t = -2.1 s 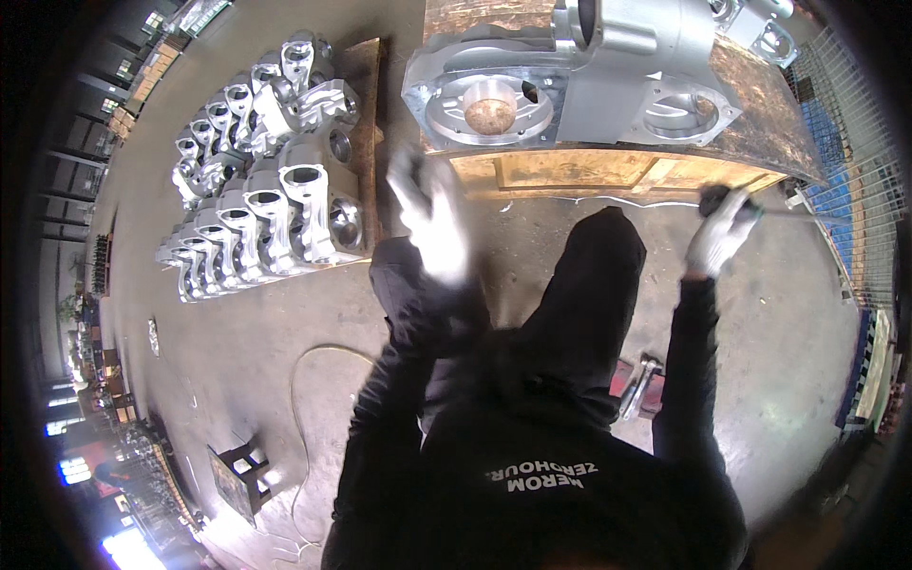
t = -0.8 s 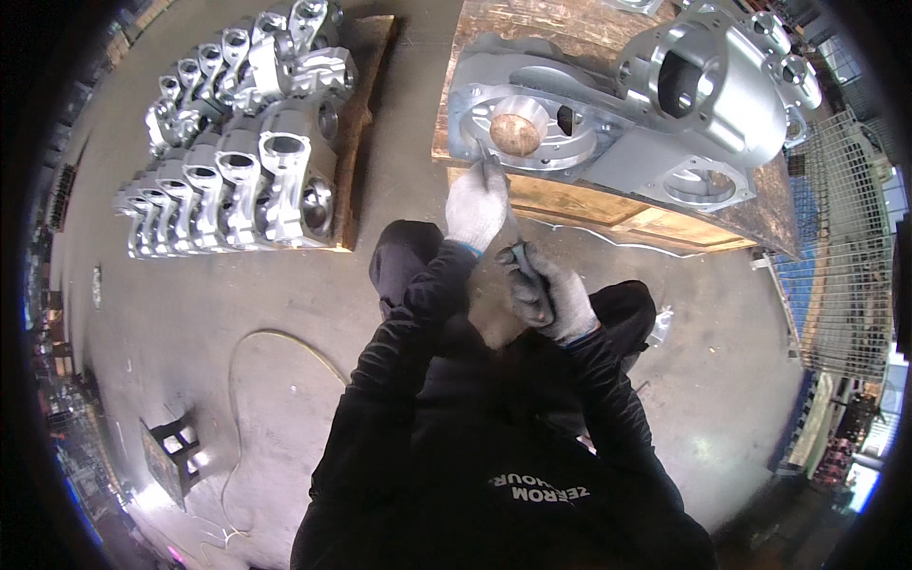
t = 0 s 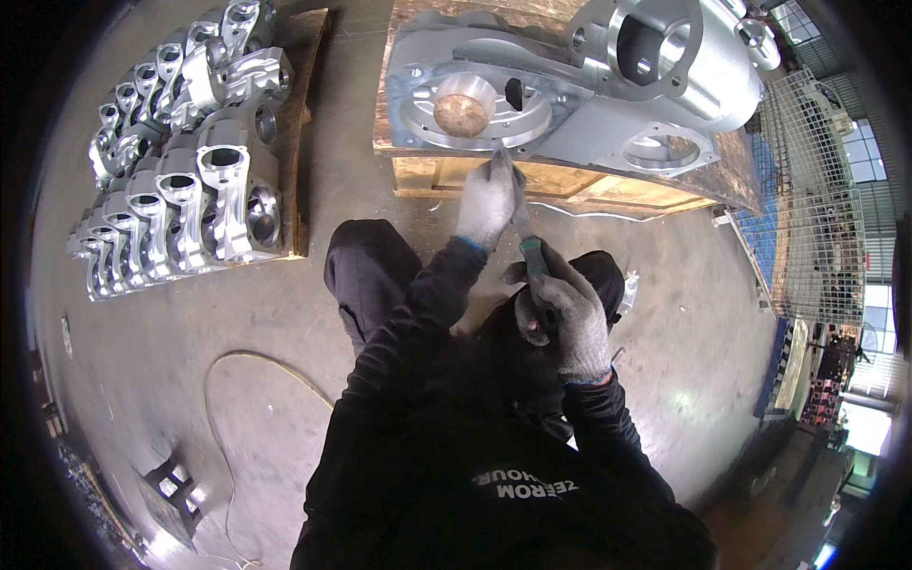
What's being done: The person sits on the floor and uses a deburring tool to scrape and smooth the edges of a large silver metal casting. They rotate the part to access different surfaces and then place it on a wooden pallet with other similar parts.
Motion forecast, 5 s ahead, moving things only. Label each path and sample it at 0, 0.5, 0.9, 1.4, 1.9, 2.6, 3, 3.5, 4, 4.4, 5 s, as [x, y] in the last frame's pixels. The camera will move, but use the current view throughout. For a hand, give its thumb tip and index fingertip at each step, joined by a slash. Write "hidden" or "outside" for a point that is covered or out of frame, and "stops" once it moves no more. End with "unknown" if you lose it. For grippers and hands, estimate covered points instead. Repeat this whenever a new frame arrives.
metal file with green-black handle: [524, 228] [520, 215] [528, 204] [521, 156] [530, 155] [559, 155] [552, 155] [538, 185] [503, 241] [461, 189] [464, 145]
large silver metal casting: [591, 100] [591, 100] [591, 100] [591, 100] [591, 100] [591, 100] [591, 100] [591, 100] [603, 110] [546, 69] [557, 77]
left hand: [503, 145]/[512, 175] [502, 132]/[517, 165] [505, 128]/[521, 165] [478, 117]/[485, 148] [487, 126]/[511, 158] [517, 123]/[538, 151] [513, 125]/[526, 155] [491, 111]/[495, 118] [705, 10]/outside outside outside
right hand: [531, 279]/[522, 250] [531, 257]/[522, 227] [533, 245]/[518, 236] [553, 190]/[545, 164] [576, 177]/[563, 155] [608, 179]/[604, 166] [597, 184]/[588, 163] [562, 228]/[561, 191] [514, 287]/[518, 272] [464, 225]/[466, 214] [470, 160]/[449, 176]

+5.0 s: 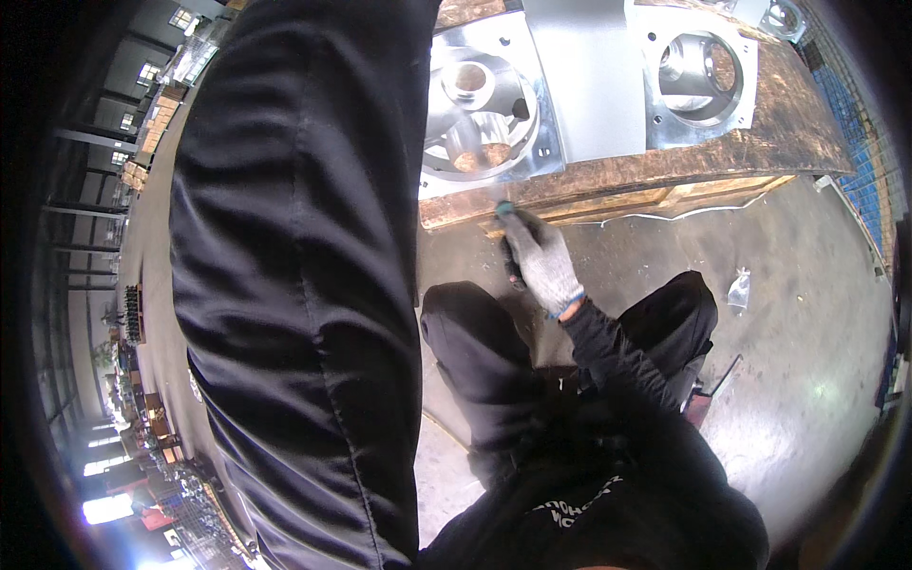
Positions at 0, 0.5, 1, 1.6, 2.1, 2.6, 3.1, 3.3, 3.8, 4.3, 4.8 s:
metal file with green-black handle: [502, 199] [509, 183] [684, 269] [780, 123] [799, 157] [800, 83] outside [707, 3] [751, 48] [773, 123] [696, 105]
large silver metal casting: [587, 83] [577, 84] [588, 108] [575, 97] [594, 120] [589, 88] [592, 38] [571, 51] [573, 77] [570, 87] [567, 79]
left hand: outside outside outside [359, 137]/[323, 114] [392, 171]/[397, 162] [354, 130]/[395, 142] [382, 64]/[394, 86] [382, 79]/[393, 99] [384, 82]/[380, 100] [493, 75]/[460, 105] [492, 78]/[454, 114]
right hand: [509, 215]/[497, 233] [522, 209]/[506, 220] [671, 317]/[671, 309] [742, 130]/[738, 125] [758, 158]/[746, 161] [774, 95]/[763, 107] [693, 14]/[705, 29] [683, 17]/[693, 31] [734, 69]/[742, 92] [805, 146]/[807, 159] [728, 145]/[729, 129]

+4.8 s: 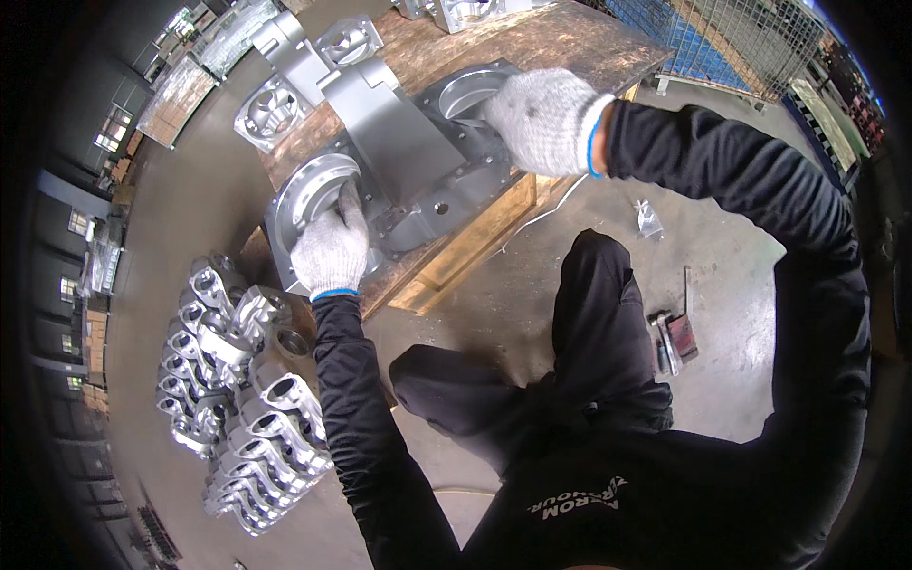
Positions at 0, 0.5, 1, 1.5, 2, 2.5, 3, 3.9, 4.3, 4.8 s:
metal file with green-black handle: [482, 123] [538, 87] [509, 86] [551, 79] [520, 73] [547, 78] [443, 78] [412, 105] [429, 104] [397, 97]
large silver metal casting: [402, 160] [398, 156] [384, 167] [385, 169] [378, 173] [388, 162] [384, 159] [405, 169] stops
left hand: [351, 189]/[340, 228] [343, 197]/[331, 231] [334, 204]/[319, 232] [329, 208]/[323, 236] [322, 215]/[315, 244] [329, 209]/[317, 195] [426, 31]/[442, 35] [459, 105]/[459, 105] [488, 106]/[478, 104] [436, 122]/[461, 113]
right hand: [517, 131]/[514, 120] [564, 96]/[573, 93] [544, 97]/[539, 88] [575, 88]/[567, 75] [539, 72]/[535, 57] [577, 83]/[576, 62] [528, 77]/[519, 65] [517, 55]/[525, 52] [519, 51]/[523, 56] [511, 51]/[522, 56]

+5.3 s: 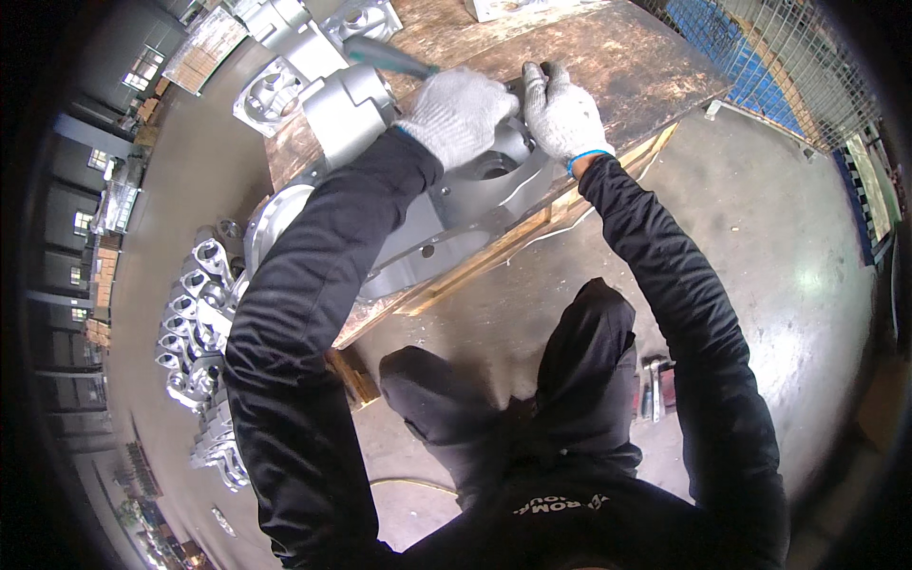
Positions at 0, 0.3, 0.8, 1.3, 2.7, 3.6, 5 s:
metal file with green-black handle: [445, 78] [428, 90] outside [538, 94] [570, 53] [551, 265] [565, 103]
large silver metal casting: [399, 192] [394, 197] [402, 212] [375, 193] [394, 181] [370, 220] [386, 186]
left hand: [478, 116]/[492, 112] [458, 136]/[480, 128] outside [316, 198]/[297, 173] [337, 202]/[312, 169] [451, 245]/[452, 229] [333, 240]/[331, 247]
right hand: [524, 70]/[548, 70] [523, 70]/[545, 71] [450, 46]/outside [481, 121]/[492, 109] [523, 62]/[535, 55] [604, 319]/[594, 273] [564, 116]/[554, 98]

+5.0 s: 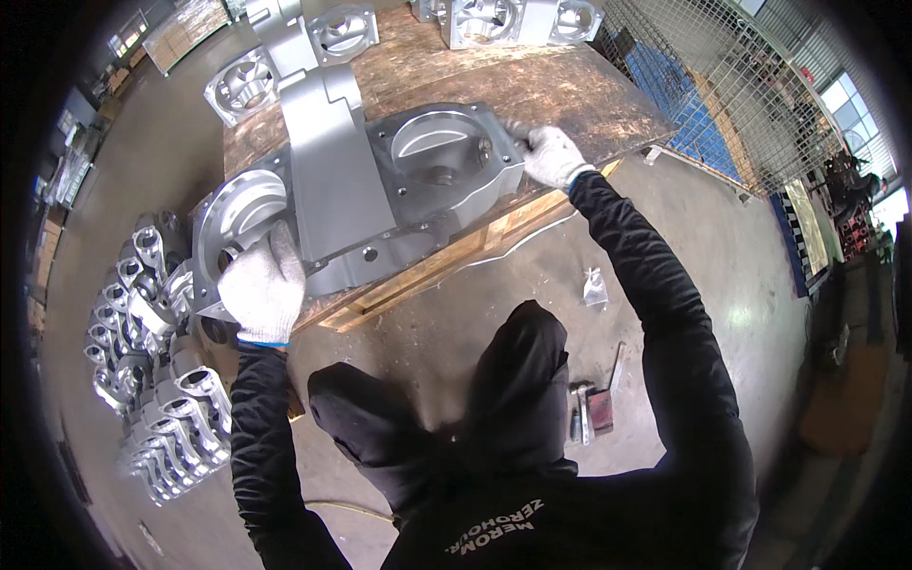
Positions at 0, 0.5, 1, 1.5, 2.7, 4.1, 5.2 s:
metal file with green-black handle: [516, 133] [552, 163] [515, 138] [516, 117] [473, 104] [388, 137] [316, 157]
large silver metal casting: [342, 185] [341, 194] [336, 193] [328, 198] [326, 207] [325, 207] [304, 213]
right hand: [513, 144]/[506, 127] [586, 203]/[576, 182] [547, 169]/[540, 147] [516, 127]/[518, 113] [481, 122]/[487, 108] [389, 170]/[413, 152] [339, 169]/[320, 140]

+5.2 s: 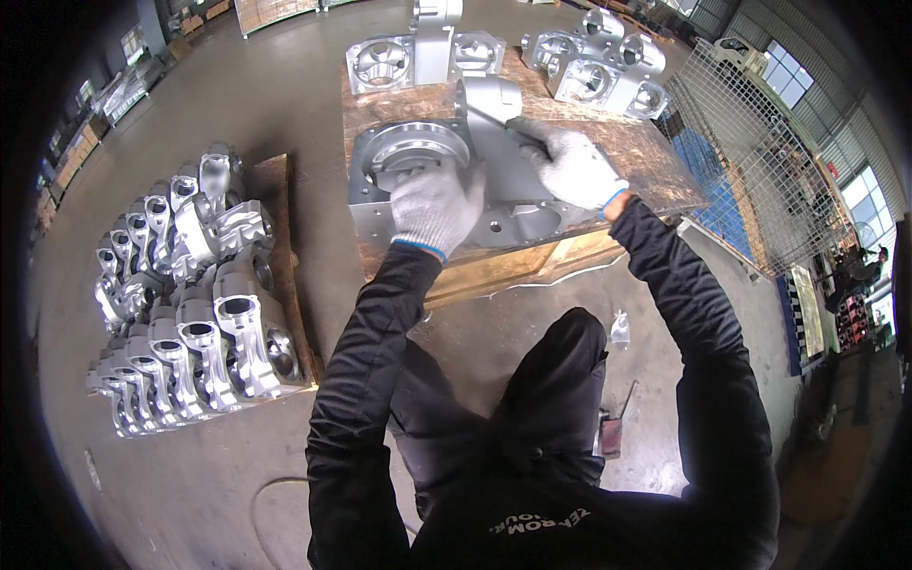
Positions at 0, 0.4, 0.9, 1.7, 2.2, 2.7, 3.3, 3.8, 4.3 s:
metal file with green-black handle: [513, 131] [509, 136] [481, 129] [497, 125] [406, 136] [389, 179] [383, 188] [451, 156] [440, 221]
large silver metal casting: [496, 164] [481, 166] [477, 162] [475, 168] [473, 173] [459, 180] [456, 185] [480, 174] [493, 174]
left hand: [473, 167]/[442, 170] [441, 183]/[424, 202] [454, 191]/[433, 202] [444, 188]/[425, 208] [450, 188]/[433, 200] [453, 191]/[435, 202] [450, 194]/[429, 202] [414, 222]/[380, 190] [392, 216]/[353, 203]
right hand: [532, 145]/[516, 122] [522, 148]/[509, 135] [488, 141]/[481, 126] [499, 133]/[488, 118] [434, 147]/[422, 128] [422, 169]/[412, 159] [415, 183]/[405, 169] [481, 182]/[470, 151] [471, 265]/[464, 244]

